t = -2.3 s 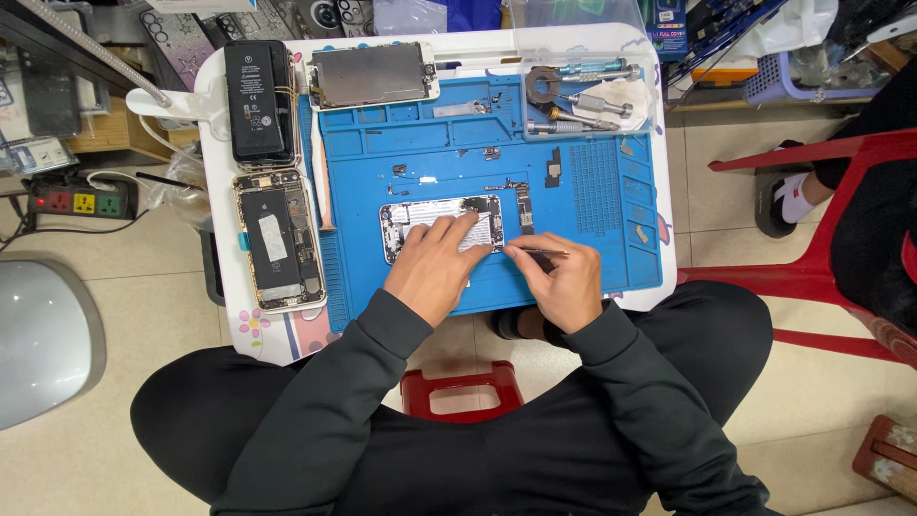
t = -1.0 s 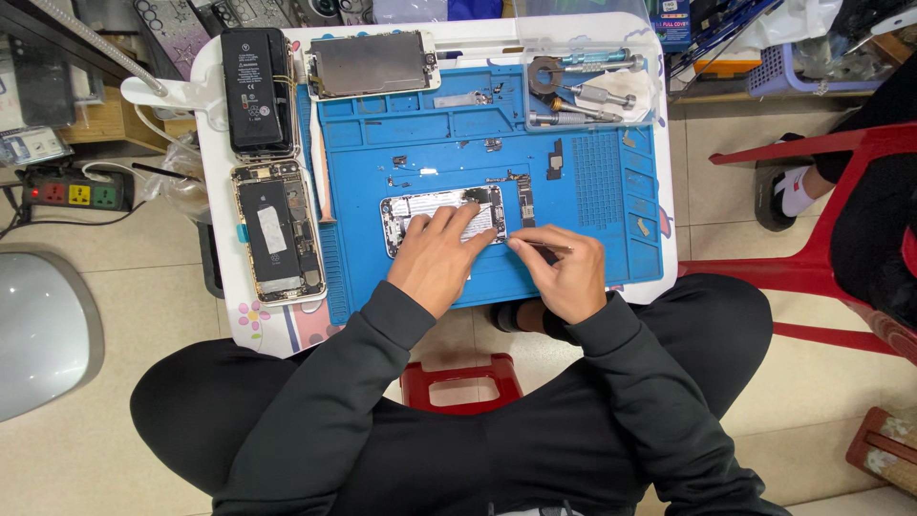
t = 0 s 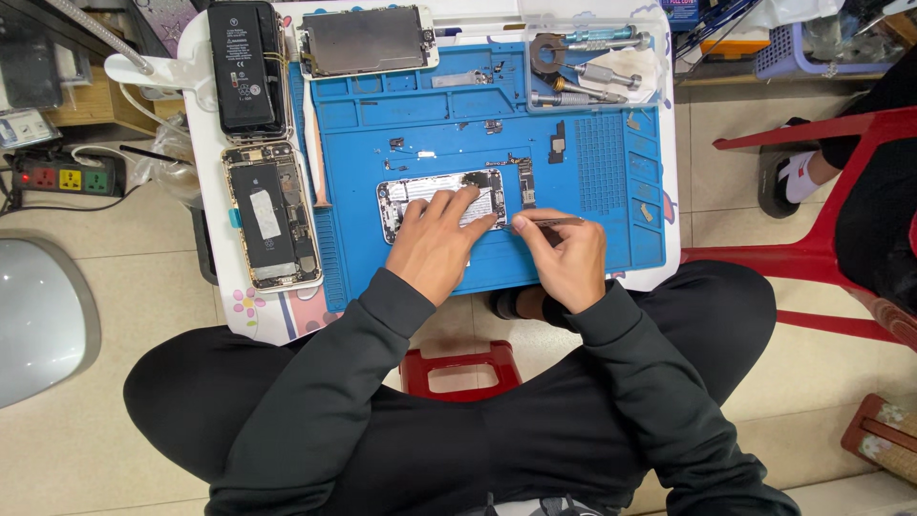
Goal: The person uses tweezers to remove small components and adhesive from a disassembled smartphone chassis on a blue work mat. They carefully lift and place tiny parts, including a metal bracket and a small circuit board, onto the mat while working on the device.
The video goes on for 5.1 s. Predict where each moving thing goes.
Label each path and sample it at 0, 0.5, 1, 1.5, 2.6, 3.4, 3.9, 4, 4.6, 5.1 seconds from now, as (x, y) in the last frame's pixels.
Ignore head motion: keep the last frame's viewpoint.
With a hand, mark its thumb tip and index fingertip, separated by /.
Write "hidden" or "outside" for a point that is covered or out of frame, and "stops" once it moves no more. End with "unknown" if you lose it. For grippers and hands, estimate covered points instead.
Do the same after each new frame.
metal tweezers: (547, 222) (532, 242) (532, 241) (531, 235) stops

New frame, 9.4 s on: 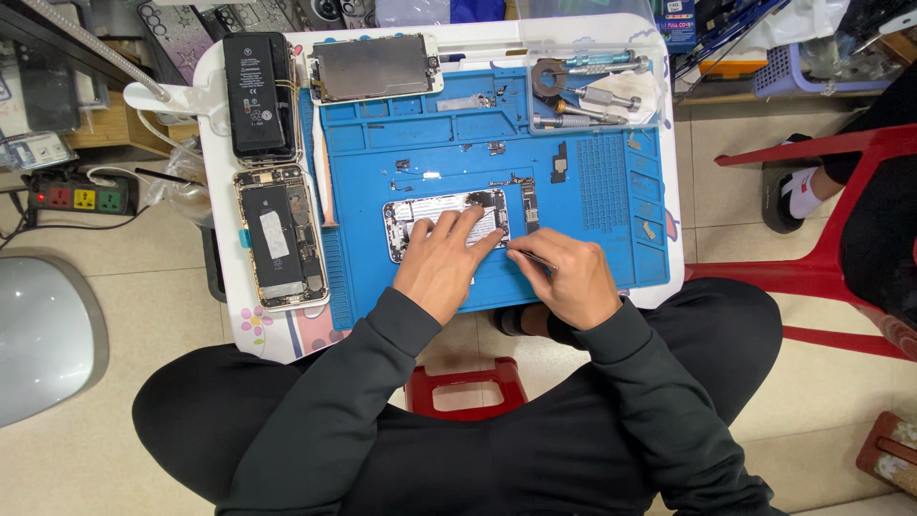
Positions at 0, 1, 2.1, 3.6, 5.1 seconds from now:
metal tweezers: (534, 257) (538, 255) (539, 252) (553, 244) (543, 257)

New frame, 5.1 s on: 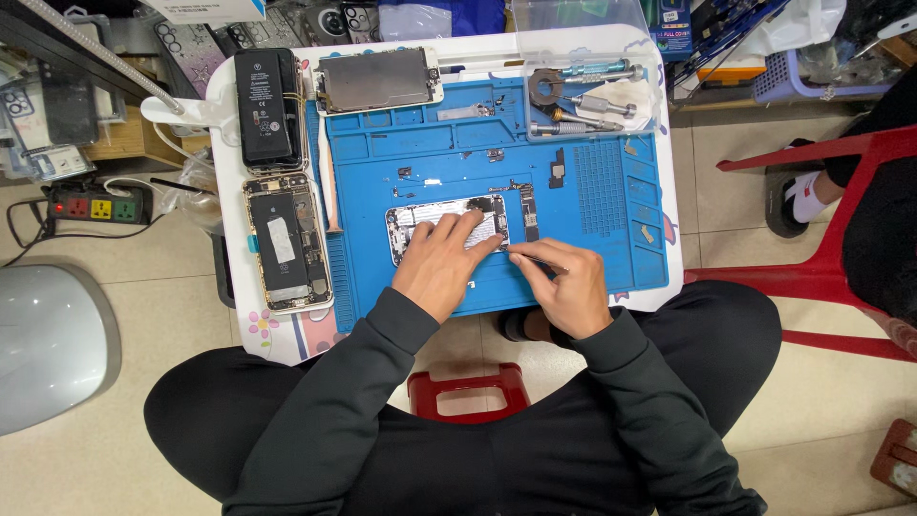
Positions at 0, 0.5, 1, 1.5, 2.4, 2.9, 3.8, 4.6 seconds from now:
metal tweezers: (539, 259) (564, 246) (565, 246) (581, 254) (558, 278) (543, 277) (446, 291) (446, 293)
left hand: (463, 258)/(492, 244) (493, 247)/(499, 244) (498, 246)/(498, 252) (494, 237)/(499, 240) (497, 242)/(504, 243) (447, 223)/(449, 223) (440, 223)/(425, 240) (452, 237)/(438, 239)
right hand: (520, 254)/(507, 250) (532, 247)/(524, 243) (535, 247)/(528, 243) (538, 248)/(547, 229) (521, 257)/(514, 258) (511, 267)/(509, 266) (423, 290)/(420, 291) (422, 292)/(417, 295)

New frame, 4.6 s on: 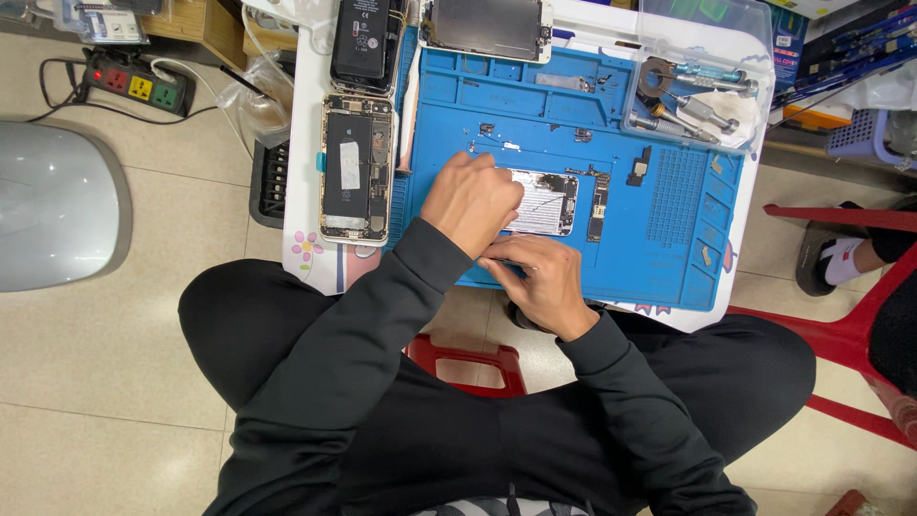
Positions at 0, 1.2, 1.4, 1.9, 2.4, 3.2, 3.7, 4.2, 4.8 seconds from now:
metal tweezers: (510, 264) (595, 241) (596, 239) (599, 236) (595, 244) (585, 262) (591, 258) (587, 256) (657, 246)
black flex cable circuit assembly: (555, 183) (555, 183) (562, 186) (568, 190) (569, 206) (560, 195) (561, 194) (559, 193) (580, 187)
left hand: (516, 209)/(503, 207) (539, 192)/(543, 177) (547, 190)/(554, 180) (563, 205)/(568, 194) (561, 220)/(584, 192) (557, 211)/(575, 182) (555, 211)/(577, 179) (555, 208)/(574, 182) (571, 197)/(583, 168)
right hand: (485, 257)/(480, 258) (570, 231)/(585, 228) (569, 232)/(588, 229) (566, 234)/(589, 228) (568, 233)/(588, 230) (574, 232)/(580, 250) (581, 230)/(583, 244) (576, 224)/(579, 243) (608, 212)/(635, 226)

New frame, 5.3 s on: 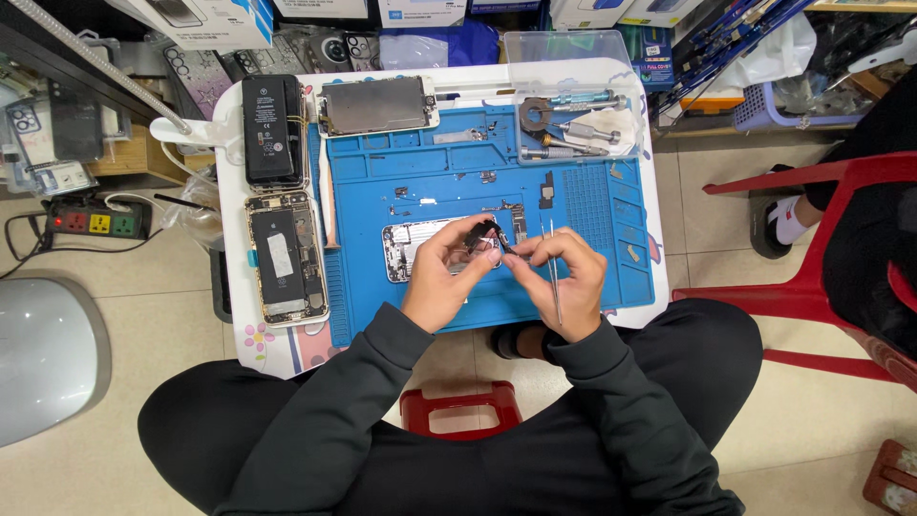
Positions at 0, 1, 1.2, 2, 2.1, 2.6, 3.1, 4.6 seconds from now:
metal tweezers: (555, 275) (559, 267) (562, 268) (570, 232) (569, 232) (570, 235) (567, 240) (559, 232)
black flex cable circuit assembly: (484, 234) (367, 160) (340, 151) (338, 131) (351, 137) (371, 162) (367, 157) (349, 143)
left hand: (500, 253)/(491, 214) (380, 171)/(369, 142) (345, 155)/(343, 137) (341, 152)/(324, 117) (347, 156)/(337, 121) (363, 177)/(355, 148) (363, 172)/(363, 155) (437, 209)/(431, 175)
right hand: (504, 254)/(535, 270) (542, 243)/(531, 238) (544, 245)/(531, 240) (550, 238)/(572, 189) (548, 239)/(572, 189) (545, 239)/(571, 194) (544, 240)/(568, 196) (557, 234)/(542, 217)

